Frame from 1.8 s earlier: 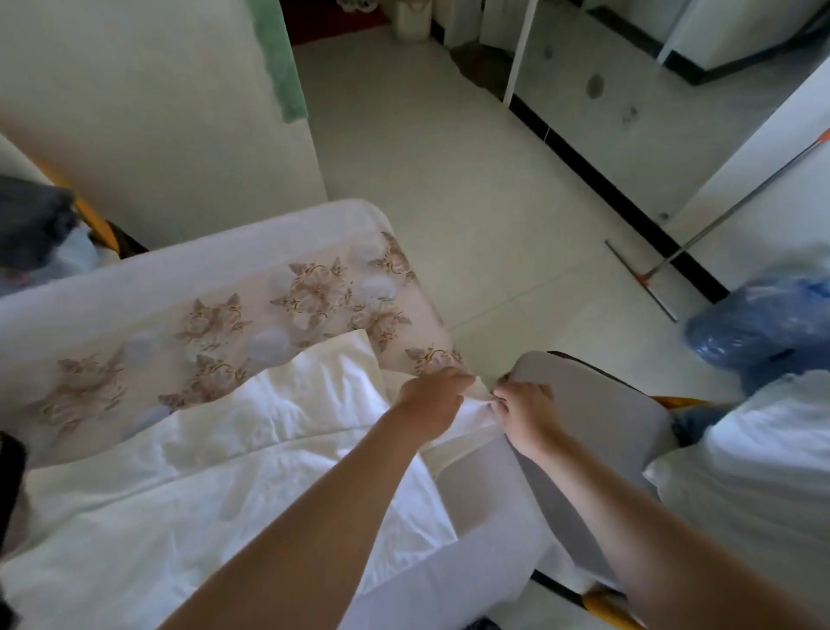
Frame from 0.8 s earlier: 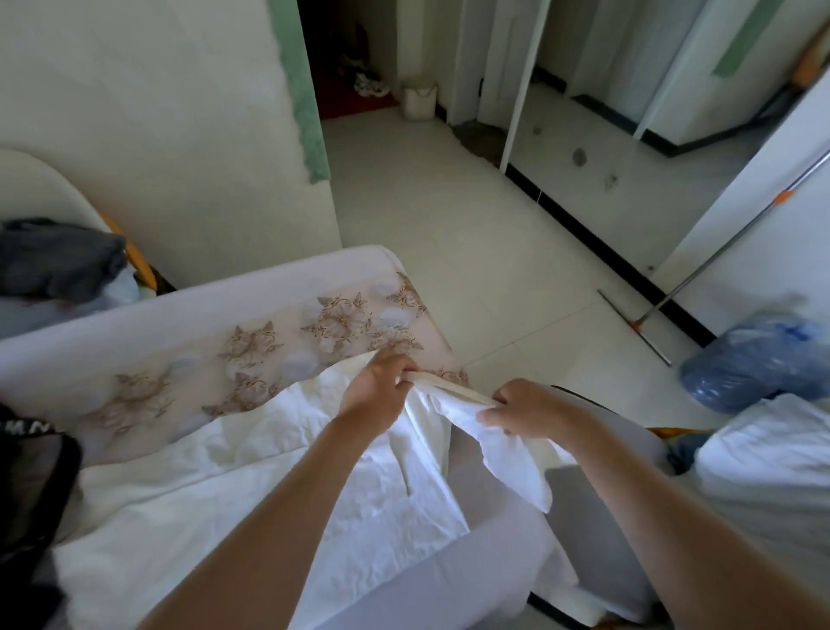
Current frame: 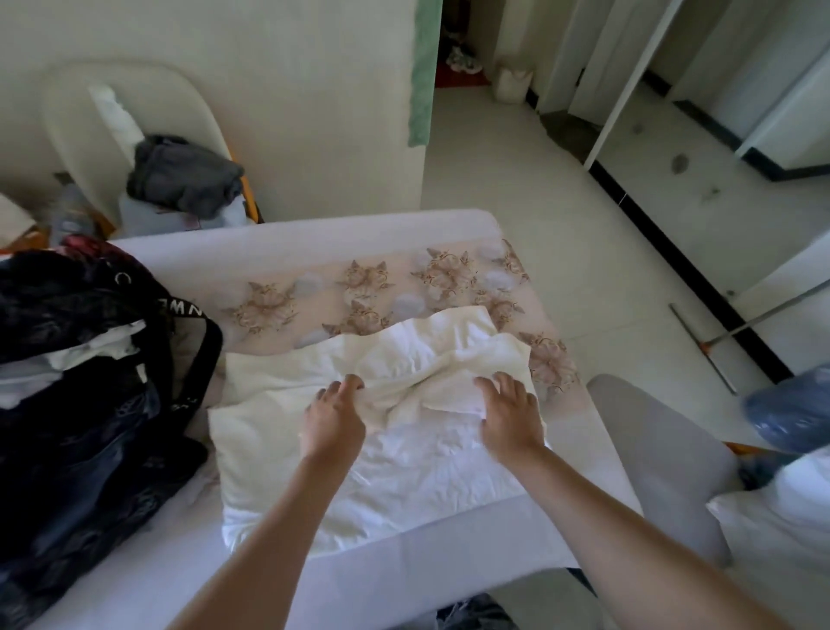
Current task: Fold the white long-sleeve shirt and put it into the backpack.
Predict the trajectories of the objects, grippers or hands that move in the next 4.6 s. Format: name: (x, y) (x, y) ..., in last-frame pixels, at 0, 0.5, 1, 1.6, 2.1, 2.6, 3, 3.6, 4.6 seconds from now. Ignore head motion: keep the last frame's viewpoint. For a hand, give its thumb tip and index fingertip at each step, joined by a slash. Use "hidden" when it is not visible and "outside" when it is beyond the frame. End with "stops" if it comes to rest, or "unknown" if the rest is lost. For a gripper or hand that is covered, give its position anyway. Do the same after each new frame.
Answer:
white long-sleeve shirt: (376, 435) (373, 428) (375, 418) (394, 404) (397, 424) (384, 426) (384, 426) (386, 428) (365, 446)
left hand: (339, 415)/(357, 386) (393, 431)/(421, 413) (465, 372)/(475, 369) (498, 331)/(494, 323) (325, 403)/(325, 395) (287, 401)/(269, 391) (320, 487)/(317, 466) (260, 512)/(262, 488) (264, 492)/(263, 468)
right hand: (490, 423)/(480, 385) (530, 432)/(517, 405) (522, 437)/(527, 411) (552, 435)/(546, 421) (446, 419)/(430, 394) (421, 408)/(405, 370) (434, 459)/(406, 432) (342, 474)/(313, 459) (318, 375)/(299, 377)

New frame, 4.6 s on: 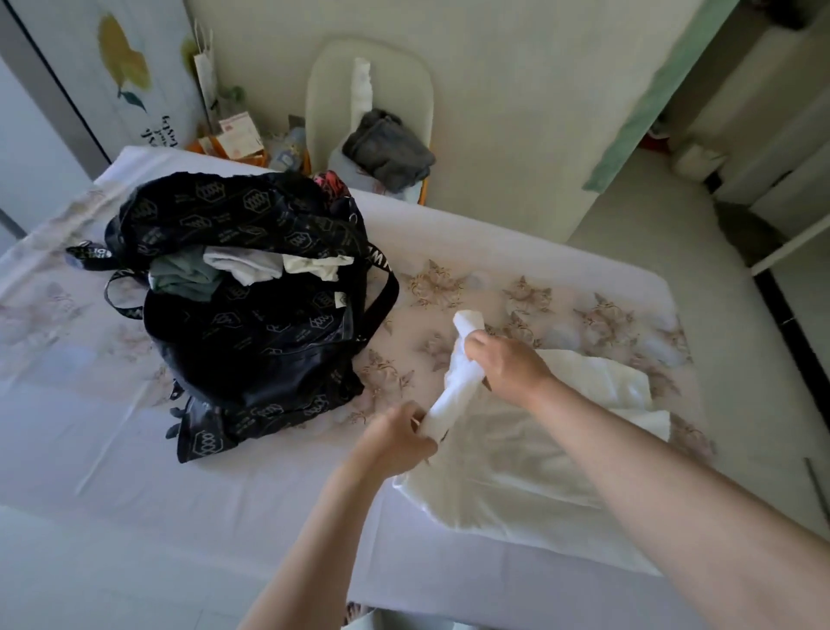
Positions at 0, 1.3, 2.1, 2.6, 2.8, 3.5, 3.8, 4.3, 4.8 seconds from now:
white long-sleeve shirt: (525, 448) (579, 454) (537, 407) (530, 413) (532, 414) (528, 417) (527, 421) (522, 420) (535, 439)
left hand: (428, 443)/(427, 423) (524, 401)/(523, 368) (440, 443)/(436, 429) (426, 484)/(449, 462) (407, 456)/(429, 462) (513, 409)/(507, 404) (537, 340)/(545, 320) (519, 321)/(547, 311) (525, 376)/(531, 368)
right hand: (496, 366)/(478, 360) (541, 507)/(536, 462) (603, 506)/(632, 474) (603, 562)/(586, 506) (621, 548)/(599, 526) (597, 454)/(585, 445) (595, 353)/(586, 348) (576, 359)/(569, 355) (613, 435)/(601, 412)

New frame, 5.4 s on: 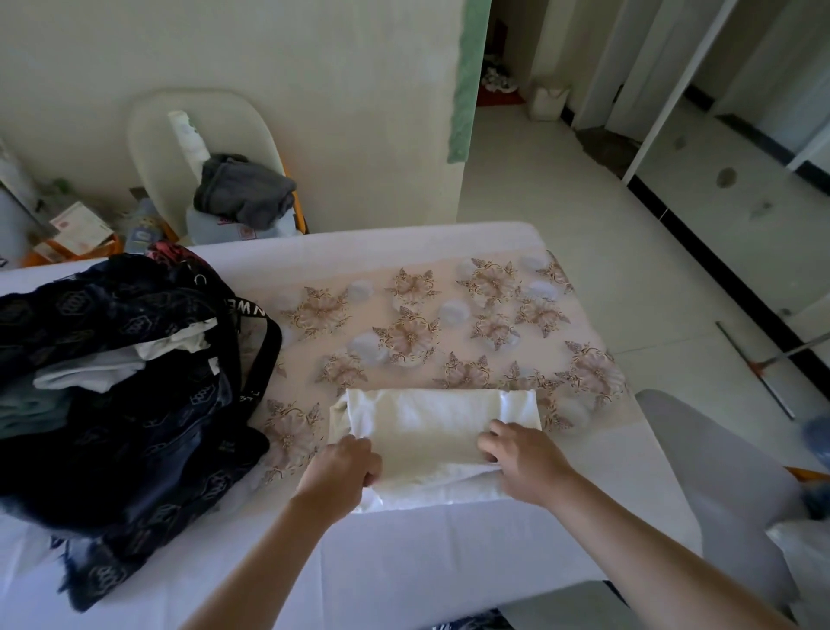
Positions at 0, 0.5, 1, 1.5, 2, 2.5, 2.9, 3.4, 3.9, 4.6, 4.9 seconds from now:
white long-sleeve shirt: (434, 446) (442, 450) (438, 447) (428, 429) (419, 436) (412, 434) (409, 429) (406, 413) (411, 397) stops
left hand: (339, 477)/(363, 482) (397, 388)/(408, 376) (391, 396)/(397, 376) (410, 467)/(419, 405) (424, 443)/(419, 409) (432, 546)/(420, 472) (401, 541)/(414, 494) (388, 426)/(374, 435) (428, 472)/(432, 410) (398, 435)/(399, 402) (383, 383)/(370, 358)
right hand: (512, 462)/(493, 462) (500, 410)/(480, 375) (489, 407)/(468, 388) (449, 417)/(447, 384) (444, 443)/(458, 430) (439, 519)/(444, 458) (474, 505)/(441, 469) (445, 450)/(455, 437) (454, 393)/(464, 390) (438, 437)/(433, 393) (437, 375)/(452, 368)

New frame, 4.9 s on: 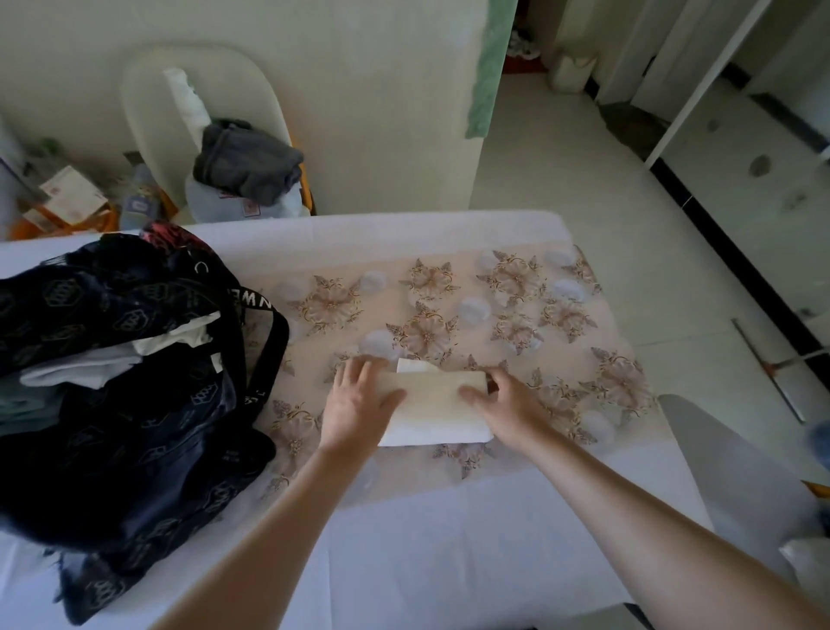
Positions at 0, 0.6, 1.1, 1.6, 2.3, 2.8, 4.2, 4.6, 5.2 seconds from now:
white long-sleeve shirt: (432, 405) (430, 386) (424, 391) (436, 418) (413, 495) (422, 505) (25, 443) outside outside
left hand: (400, 393)/(386, 364) (417, 373)/(405, 342) (416, 385)/(386, 376) (398, 429)/(406, 391) (424, 520)/(410, 460) (429, 572)/(411, 466) (23, 448)/(16, 420) outside (34, 479)/(21, 431)
right hand: (459, 387)/(474, 377) (441, 371)/(440, 346) (434, 395)/(424, 364) (428, 438)/(430, 393) (440, 504)/(427, 449) (445, 556)/(438, 468) (112, 407)/(114, 387) (95, 467)/(33, 399) (49, 468)/(56, 389)

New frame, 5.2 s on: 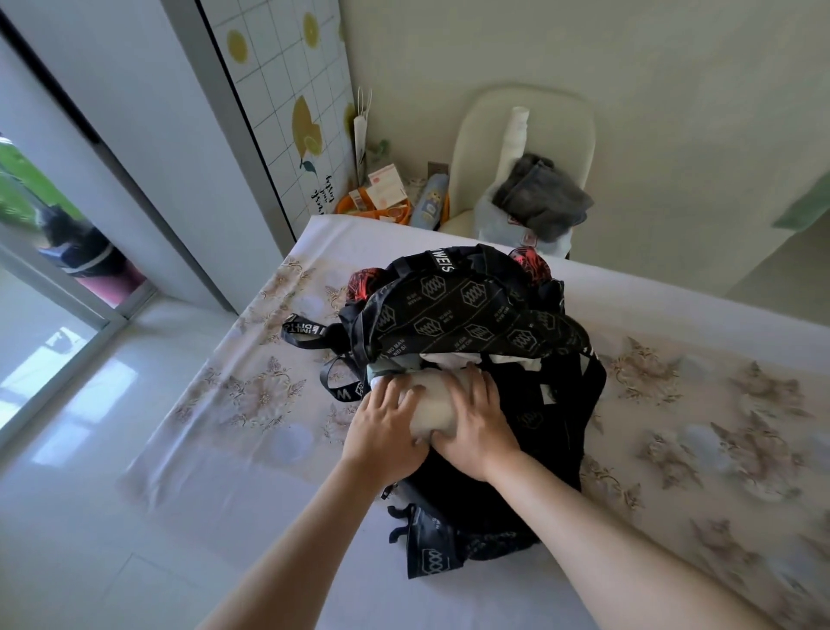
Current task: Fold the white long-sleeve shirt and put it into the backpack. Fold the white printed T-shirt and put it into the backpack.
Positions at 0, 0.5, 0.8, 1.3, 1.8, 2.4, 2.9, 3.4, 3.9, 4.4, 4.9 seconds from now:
white long-sleeve shirt: (431, 401) (430, 406) (429, 407) (412, 400) stops
left hand: (427, 439)/(417, 392) (418, 407)/(407, 373) (417, 402)/(406, 365) (581, 428)/(579, 412) outside unknown
right hand: (430, 432)/(447, 368) (440, 406)/(448, 369) (438, 399)/(447, 365) (610, 430)/(598, 415) outside unknown

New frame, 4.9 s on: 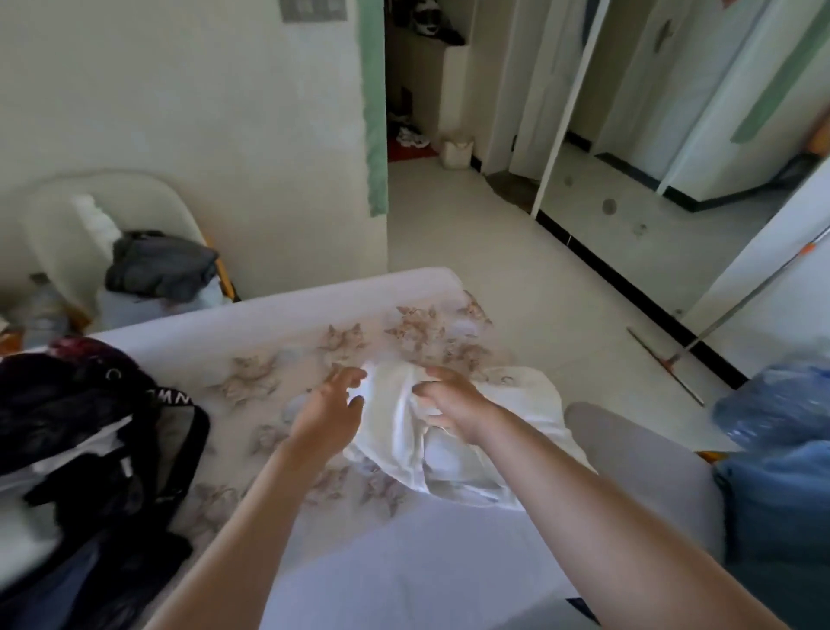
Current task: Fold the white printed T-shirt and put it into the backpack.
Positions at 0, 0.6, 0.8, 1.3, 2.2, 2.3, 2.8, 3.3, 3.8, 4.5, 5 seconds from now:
white printed T-shirt: (454, 435) (463, 437) (455, 426) (421, 462) (360, 539) (361, 540) (368, 516) (374, 527) (360, 448) (369, 414) (361, 401)
left hand: (354, 397)/(365, 374) (397, 477)/(416, 458) (373, 449)/(384, 444) (313, 450)/(319, 429) (253, 481)/(249, 440) (243, 481)/(249, 452) (267, 531)/(262, 539) (229, 496)/(243, 482) (263, 313)/(268, 316) (242, 375)/(246, 367) (342, 443)/(336, 427)
right hand: (412, 389)/(416, 375) (471, 466)/(468, 445) (445, 447)/(458, 446) (351, 436)/(335, 428) (325, 431)/(329, 401) (322, 437)/(323, 423) (332, 448)/(369, 442) (306, 432)/(307, 433) (356, 303)/(367, 291) (357, 386)/(358, 348) (375, 418)/(387, 395)

